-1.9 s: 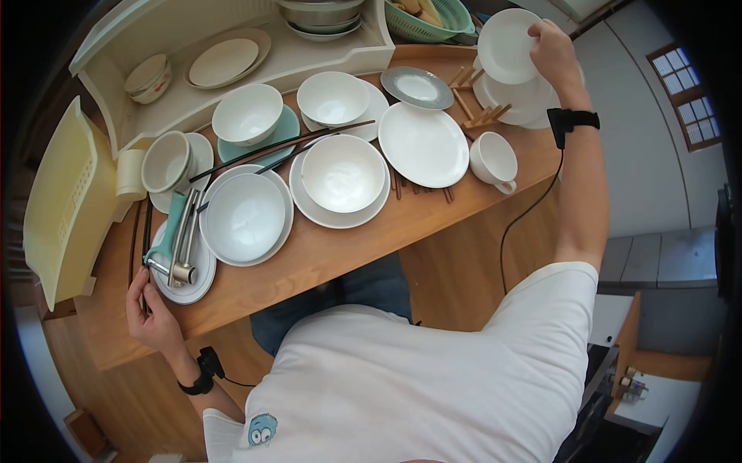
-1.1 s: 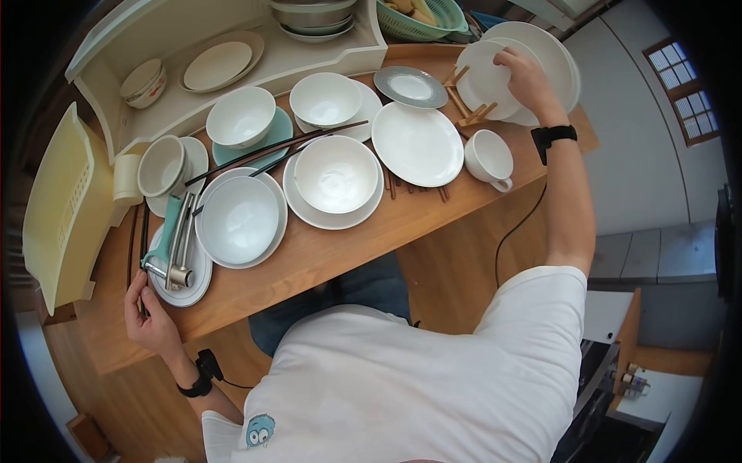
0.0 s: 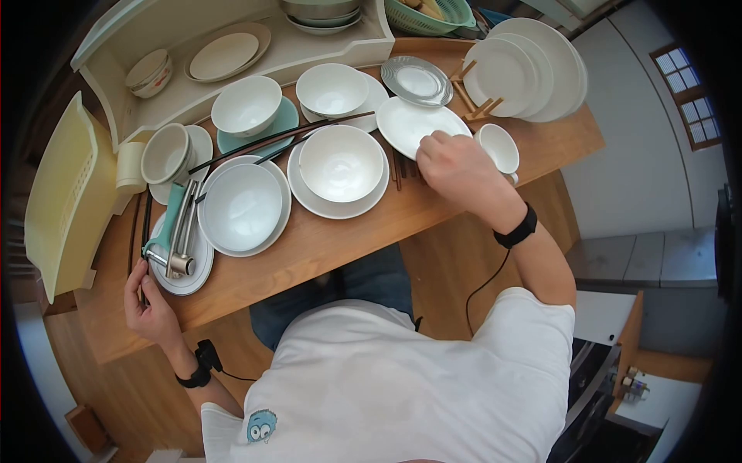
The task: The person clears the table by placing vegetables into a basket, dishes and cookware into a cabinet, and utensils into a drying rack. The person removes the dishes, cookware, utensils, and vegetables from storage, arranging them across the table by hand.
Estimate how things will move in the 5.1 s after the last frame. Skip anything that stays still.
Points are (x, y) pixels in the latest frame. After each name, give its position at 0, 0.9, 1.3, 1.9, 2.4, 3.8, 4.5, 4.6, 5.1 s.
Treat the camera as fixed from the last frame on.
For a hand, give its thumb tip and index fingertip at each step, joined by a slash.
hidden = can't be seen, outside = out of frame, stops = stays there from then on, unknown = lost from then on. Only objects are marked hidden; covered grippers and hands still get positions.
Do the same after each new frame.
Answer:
white shallow plate: (420, 127) (491, 65) (500, 40) (483, 73) stops
white cup with handle: (499, 150) (499, 150) (499, 150) (499, 150) (499, 150) (279, 34) (134, 111) (136, 113) (147, 110)
right hand: (433, 168)/(438, 169) (513, 30)/(522, 43) (529, 23)/(518, 17) (512, 61)/(499, 54) (518, 68)/(483, 50) (266, 68)/outside (128, 136)/(150, 94) (129, 142)/(150, 95) (130, 96)/(142, 77)

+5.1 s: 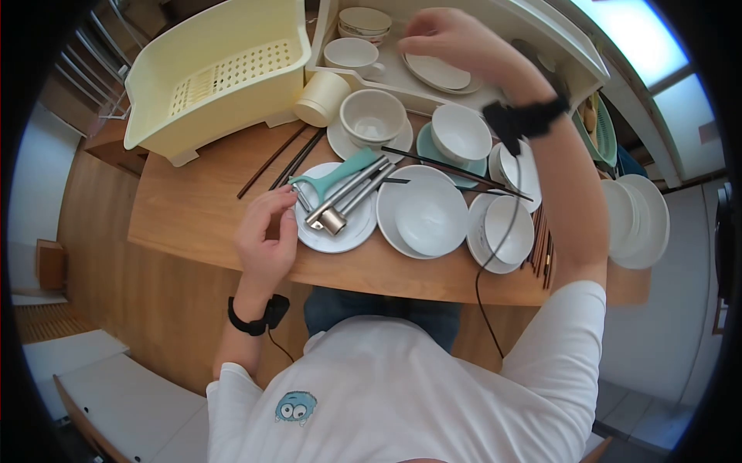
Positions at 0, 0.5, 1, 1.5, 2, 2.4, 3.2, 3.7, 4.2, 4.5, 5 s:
bluish-white bowl: (431, 216) (441, 218) (449, 198) (404, 15) (381, 15) (381, 21) (417, 25) (417, 25) hidden hidden hidden
white bowl: (460, 132) (460, 132) (460, 132) (460, 132) (460, 132) (460, 132) (472, 136) (483, 110) (394, 3) (383, 10) (375, 14)
left hand: (287, 213)/(291, 199) (435, 262)/(447, 191) (454, 238)/(440, 152) (425, 32)/(383, 17) (398, 25)/(369, 10) (398, 29)/(373, 8) (470, 156)/(451, 111) (484, 135)/(451, 95) (416, 16)/(389, 4) (396, 20)/(368, 6) (385, 25)/(355, 12)
right hand: (405, 47)/(411, 38) (610, 126)/(598, 120) (641, 148)/(631, 144) (652, 160)/(644, 158) (653, 162)/(643, 162) (648, 158)/(638, 158) (657, 165)/(646, 163) (656, 166)/(645, 163) (661, 171)/(652, 168) (659, 167)/(649, 163) (654, 163)/(644, 160)

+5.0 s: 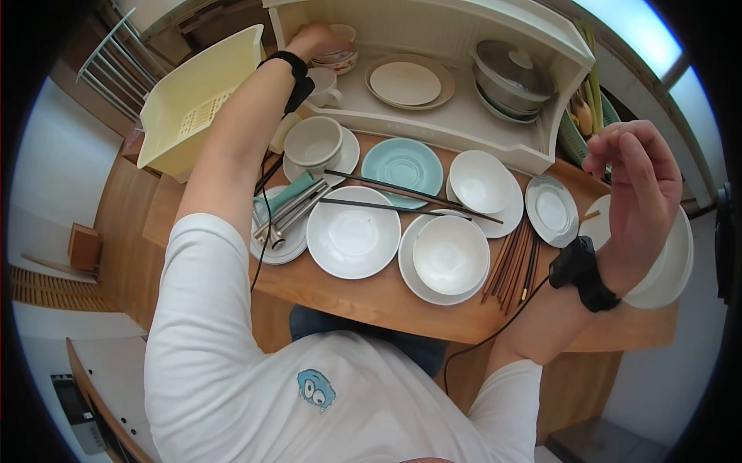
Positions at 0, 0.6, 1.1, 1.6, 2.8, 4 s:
white bowl: (451, 255) (451, 255) (451, 255) (466, 215) (337, 37) (337, 38)
small white bowl: (480, 182) (480, 182) (480, 182) (480, 182) (480, 182) (472, 104)
left hand: (351, 49)/(326, 40) (483, 221)/(477, 161) (471, 264)/(469, 184) (450, 255)/(457, 162) (355, 33)/(338, 26) (476, 131)/(438, 97)
right hand: (631, 139)/(614, 138) (636, 146)/(617, 145) (640, 150)/(620, 141) (634, 145)/(616, 141) (610, 128)/(595, 129) (621, 143)/(603, 144)

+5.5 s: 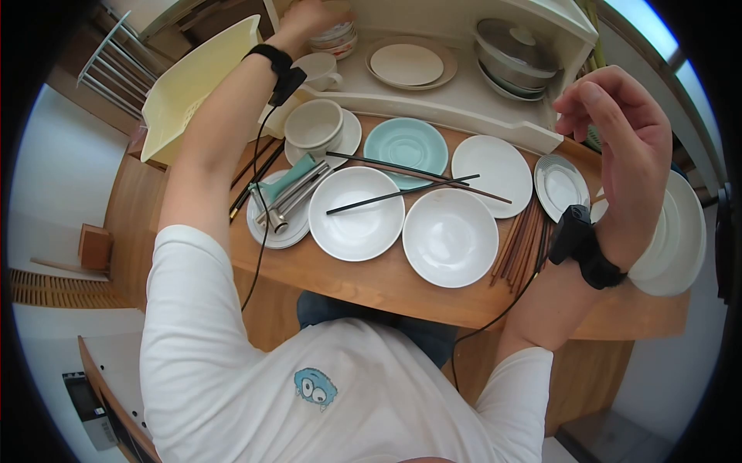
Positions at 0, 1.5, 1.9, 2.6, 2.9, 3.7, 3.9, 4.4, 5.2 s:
cream ceramic bowl: (314, 125) (327, 7) stops
metal garlic press: (292, 197) (292, 197) (292, 197) (292, 197) (292, 197) (283, 183) (221, 136) (222, 80) (253, 78)
left hand: (352, 13)/(338, 10) outside outside/(337, 2) (345, 22)/(330, 21) (286, 110)/(288, 105) (273, 211)/(262, 201) (213, 165)/(208, 158) (233, 76)/(224, 81) (250, 96)/(249, 94)
right hand: (589, 89)/(575, 92) (583, 91)/(569, 95) (585, 89)/(573, 97) (577, 89)/(566, 96) (570, 90)/(561, 95) (546, 87)/(541, 97) (544, 85)/(539, 95) (527, 83)/(524, 93) (525, 85)/(522, 93)

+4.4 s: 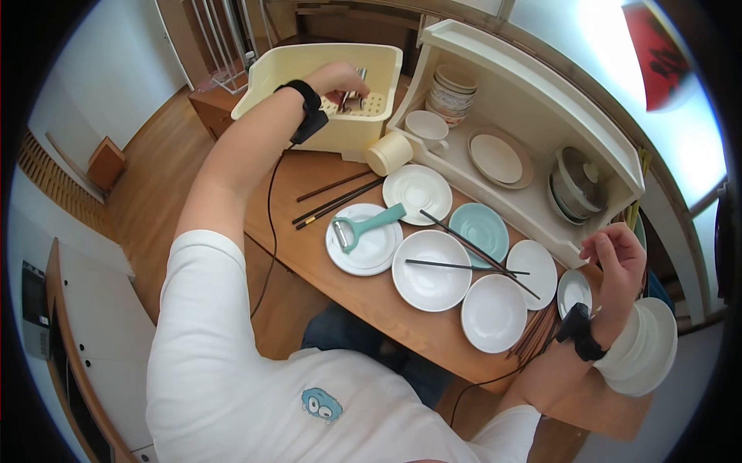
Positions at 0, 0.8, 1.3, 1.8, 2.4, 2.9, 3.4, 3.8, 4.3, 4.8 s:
metal garlic press: (351, 93) (376, 106) stops
teal peeler: (366, 225) (366, 225) (366, 225) (375, 231) (345, 86) (356, 106) stops
yellow plastic utensil cup: (388, 153) (388, 153) (388, 153) (388, 153) (388, 153) (388, 153) (388, 153) (389, 148) (394, 150) (351, 62)
left hand: (365, 96)/(351, 94) (368, 122)/(365, 118) (375, 121)/(372, 115) (366, 241)/(358, 230) (350, 80)/(349, 81) (349, 118)/(348, 118) (351, 89)/(351, 83) (394, 162)/(406, 136) (398, 173)/(401, 143) (361, 70)/(345, 61)
right hand: (600, 234)/(596, 239) (598, 234)/(594, 238) (603, 239)/(596, 244) (599, 240)/(594, 243) (594, 239)/(590, 242) (592, 237)/(588, 239) stops

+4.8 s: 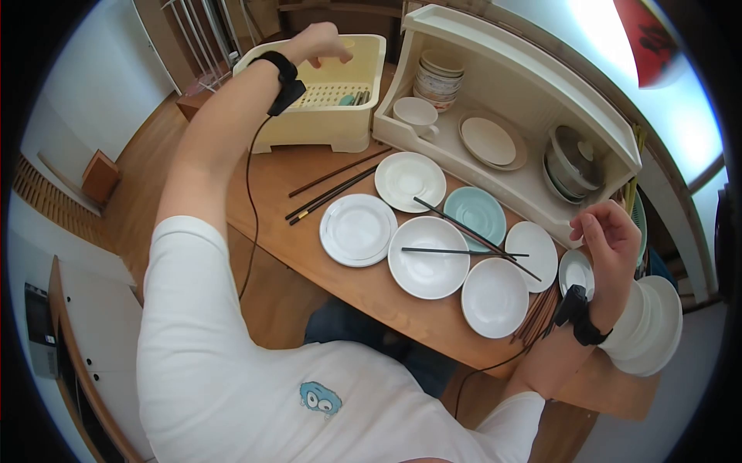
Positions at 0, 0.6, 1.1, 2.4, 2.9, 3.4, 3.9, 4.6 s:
yellow plastic utensil cup: (334, 53) (341, 72) (349, 73) (354, 78) stops
white flat plate: (531, 256) (531, 256) (531, 256) (531, 256) (531, 256) (531, 256) (532, 258) (547, 217)
left hand: (344, 61)/(328, 53) (347, 84)/(344, 74) (351, 78)/(346, 71) (356, 180)/(342, 185) (375, 170)/(364, 169) (463, 184)/(453, 180) (519, 238)/(512, 223) (532, 183)/(526, 181)
right hand: (585, 218)/(582, 220) (593, 219)/(590, 219) (604, 223)/(600, 224) (709, 335)/(685, 349) (708, 330)/(685, 347) (699, 343)/(685, 348) (700, 331)/(684, 347) (697, 329)/(683, 342)

